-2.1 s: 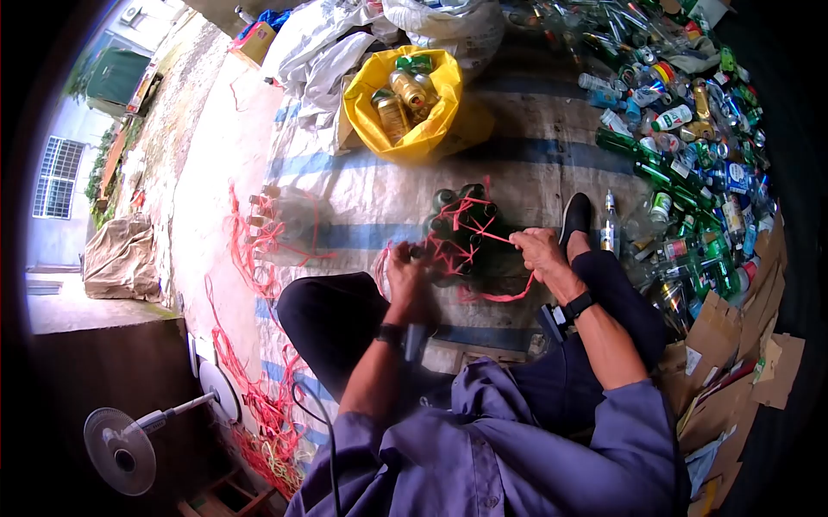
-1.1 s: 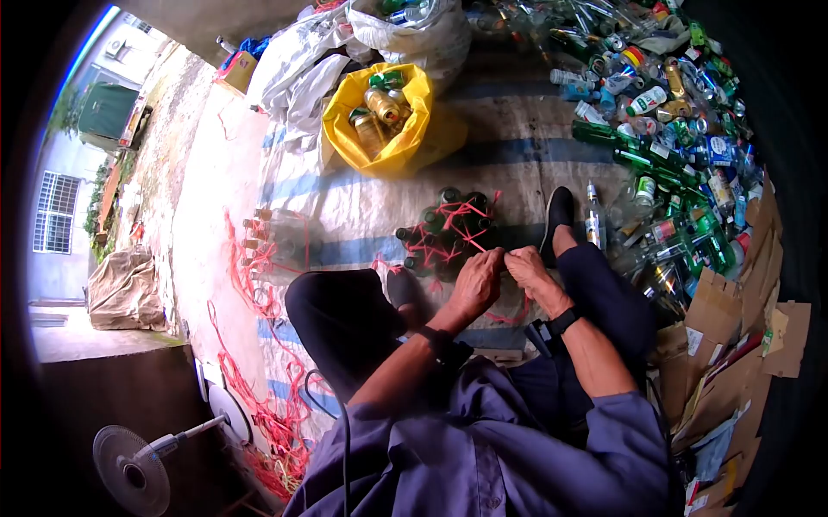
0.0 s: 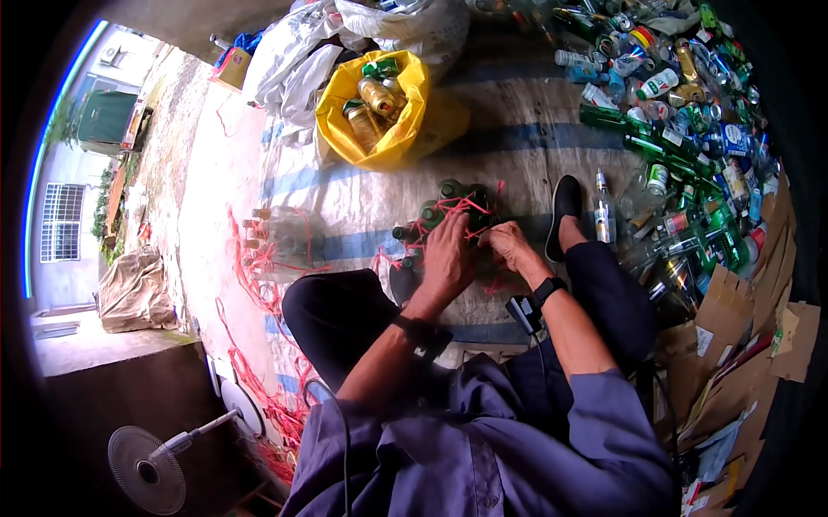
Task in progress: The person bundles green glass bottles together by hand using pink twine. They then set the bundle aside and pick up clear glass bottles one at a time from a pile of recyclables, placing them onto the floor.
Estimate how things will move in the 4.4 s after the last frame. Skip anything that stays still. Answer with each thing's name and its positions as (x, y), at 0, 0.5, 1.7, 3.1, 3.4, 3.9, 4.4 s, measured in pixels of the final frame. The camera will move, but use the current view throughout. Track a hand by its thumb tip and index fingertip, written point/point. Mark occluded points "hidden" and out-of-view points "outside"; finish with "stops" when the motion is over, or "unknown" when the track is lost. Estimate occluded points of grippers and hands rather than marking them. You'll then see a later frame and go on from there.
pink twine: (474, 233) (477, 222) (471, 208) stops
left hand: (478, 241)/(469, 214) (479, 230)/(467, 210) (462, 228)/(457, 206) (473, 219)/(481, 205) (470, 219)/(481, 203) (476, 221)/(480, 205) (483, 224)/(484, 210)
right hand: (480, 236)/(487, 241) (484, 232)/(487, 244) (484, 202)/(487, 205) (489, 204)/(492, 211) (498, 205)/(499, 205) (489, 207)/(492, 212) (481, 204)/(480, 205)

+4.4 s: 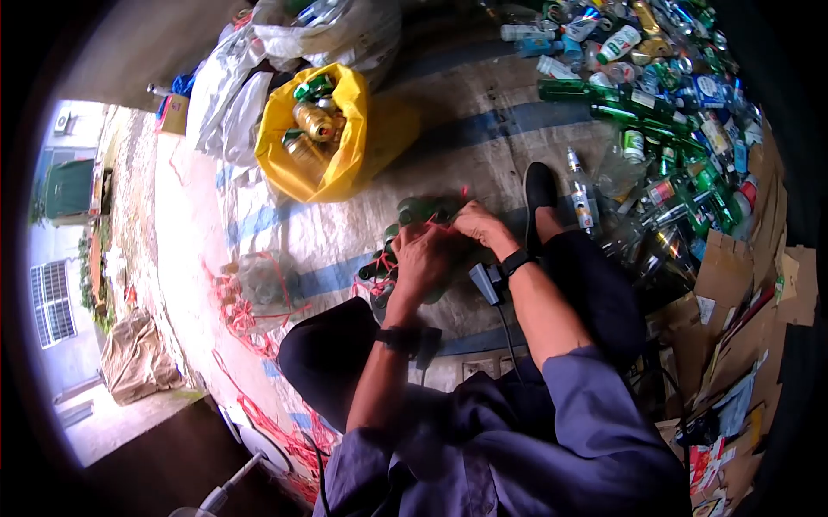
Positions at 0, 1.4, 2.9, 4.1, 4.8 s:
left hand: (451, 248)/(449, 232) (445, 243)/(444, 230) (449, 222)/(438, 218) (448, 237)/(428, 230) (425, 240)/(415, 243)

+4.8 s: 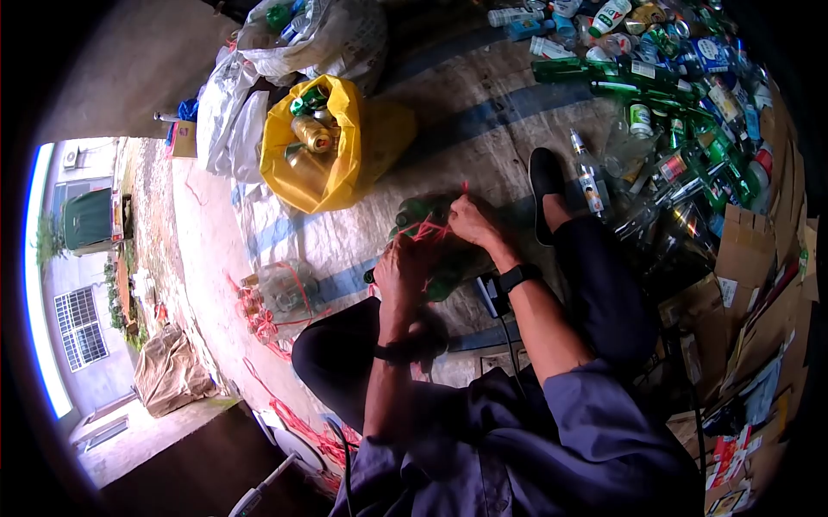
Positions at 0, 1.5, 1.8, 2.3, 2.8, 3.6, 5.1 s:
pink twine: (435, 229) (442, 232) (440, 250) (434, 284) (433, 291) (435, 286) (433, 301)
left hand: (420, 241)/(412, 245) (422, 292)/(395, 269) (404, 295)/(382, 270) (368, 288)/(357, 281) (416, 315)/(404, 304) (436, 305)/(420, 297) (438, 313)/(435, 308)
right hand: (454, 210)/(458, 213) (460, 220)/(467, 222) (460, 249)/(472, 254) (447, 304)/(461, 309) (452, 303)/(462, 305) (458, 303)/(464, 306) (450, 317)/(456, 328)

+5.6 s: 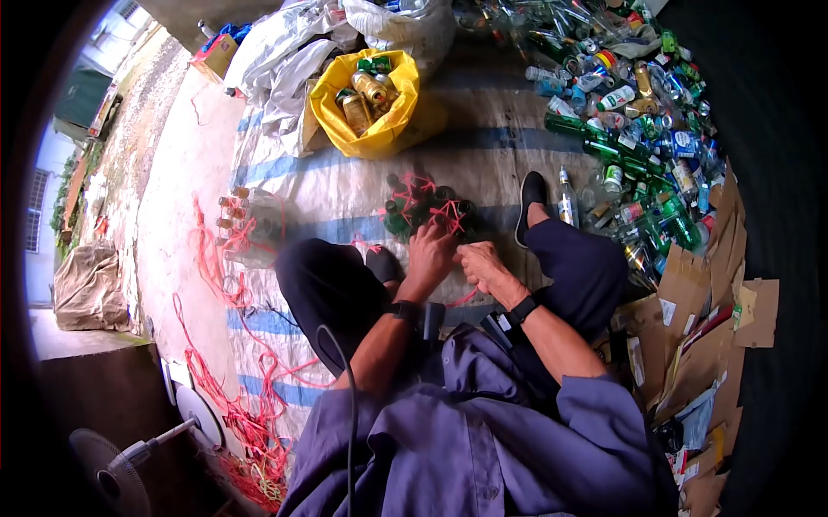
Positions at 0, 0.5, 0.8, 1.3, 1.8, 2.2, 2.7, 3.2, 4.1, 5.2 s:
pink twine: (452, 230) (453, 237) (451, 237) (448, 233) (447, 234) (449, 229) (444, 223) (440, 218) (438, 218) (434, 215)
left hand: (454, 250)/(453, 237) (449, 244)/(447, 239) (443, 239)/(443, 233) (441, 236)/(441, 233) (443, 237)/(440, 232) (445, 239)/(444, 234) (444, 237)/(441, 232) (443, 237)/(440, 232) (440, 235)/(436, 232) (434, 236)/(433, 231)
right hand: (456, 247)/(458, 257) (466, 254)/(464, 257) (463, 255)/(459, 259) (460, 255)/(464, 260) (462, 256)/(466, 256) (464, 239)/(466, 240) (451, 224)/(457, 227) (450, 221)/(457, 225) (452, 217)/(456, 220) (441, 219)/(451, 219)

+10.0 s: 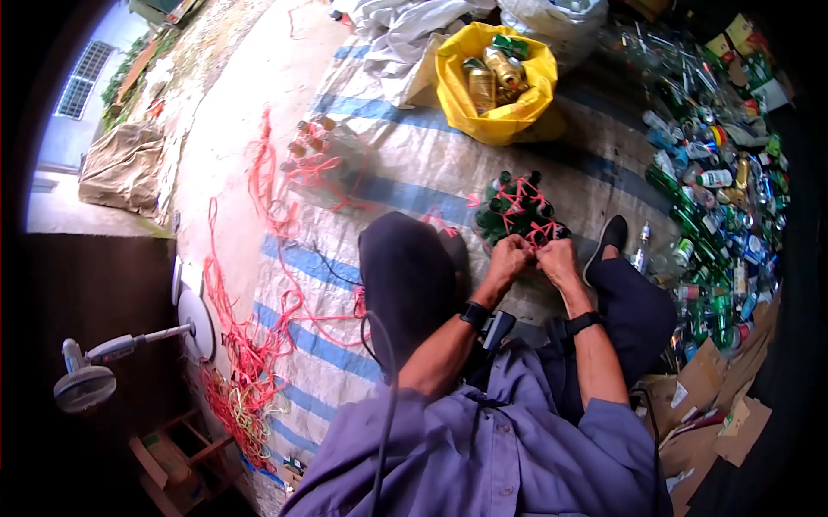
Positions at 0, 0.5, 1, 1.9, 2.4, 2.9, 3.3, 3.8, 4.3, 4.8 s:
right hand: (538, 247)/(537, 254) (542, 249)/(544, 251) (543, 252)/(549, 258) (539, 287)/(542, 291) (534, 294)/(535, 296) (532, 295)/(535, 298) (576, 246)/(572, 254) (566, 237)/(568, 238) (566, 242)/(566, 245) (555, 241)/(555, 245)

